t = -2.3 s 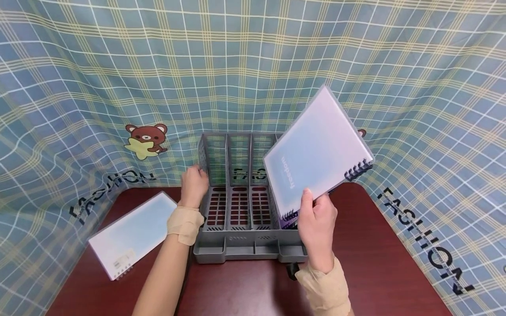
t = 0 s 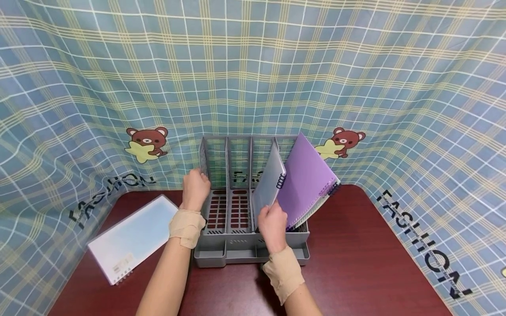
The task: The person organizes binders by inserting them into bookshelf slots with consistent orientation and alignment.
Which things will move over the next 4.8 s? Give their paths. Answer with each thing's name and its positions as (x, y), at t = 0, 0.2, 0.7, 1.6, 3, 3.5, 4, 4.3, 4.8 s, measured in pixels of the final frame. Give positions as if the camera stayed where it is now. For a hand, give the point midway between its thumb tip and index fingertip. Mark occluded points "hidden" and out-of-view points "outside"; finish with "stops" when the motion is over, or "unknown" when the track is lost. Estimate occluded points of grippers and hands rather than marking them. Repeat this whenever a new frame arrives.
left hand: (204, 177) (204, 177) (204, 177) (199, 171) (125, 237) (123, 256) (128, 259) stops
right hand: (268, 205) (269, 207) (271, 208) (281, 201) (220, 188) (171, 216) (168, 235) (164, 234) (165, 239)

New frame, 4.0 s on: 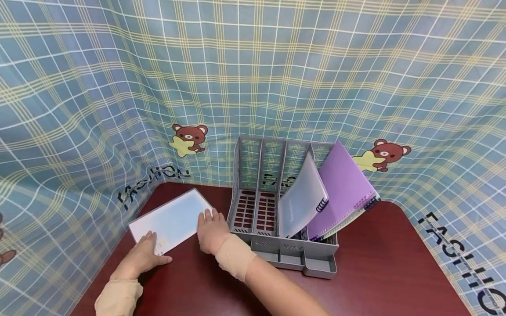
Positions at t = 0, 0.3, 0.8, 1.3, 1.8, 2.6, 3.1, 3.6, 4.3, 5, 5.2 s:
translucent blue binder with white rings: (171, 219) (171, 219) (172, 219) (173, 218) (173, 217) (177, 217) (180, 211) (174, 188) (218, 171) (342, 156) (354, 160)
left hand: (163, 245) (162, 245) (162, 247) (163, 250) (163, 244) (169, 238) (165, 228) (150, 206) (171, 192) (215, 175) (225, 169)
right hand: (200, 228) (196, 226) (196, 231) (190, 231) (186, 233) (187, 233) (190, 227) (190, 215) (227, 193) (335, 206) (347, 213)

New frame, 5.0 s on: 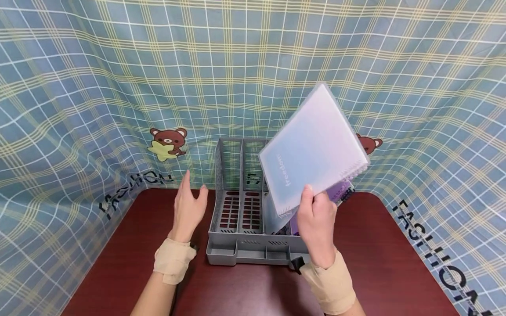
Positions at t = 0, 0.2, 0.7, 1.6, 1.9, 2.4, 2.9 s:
translucent blue binder with white rings: (313, 151) (324, 154) (321, 164) (307, 169) (301, 172) (284, 180) (277, 187)
left hand: (195, 178) (206, 171) (218, 171) (219, 177) stops
right hand: (310, 199) (321, 205) (320, 208) (306, 201) (301, 198) (286, 202) (281, 209)

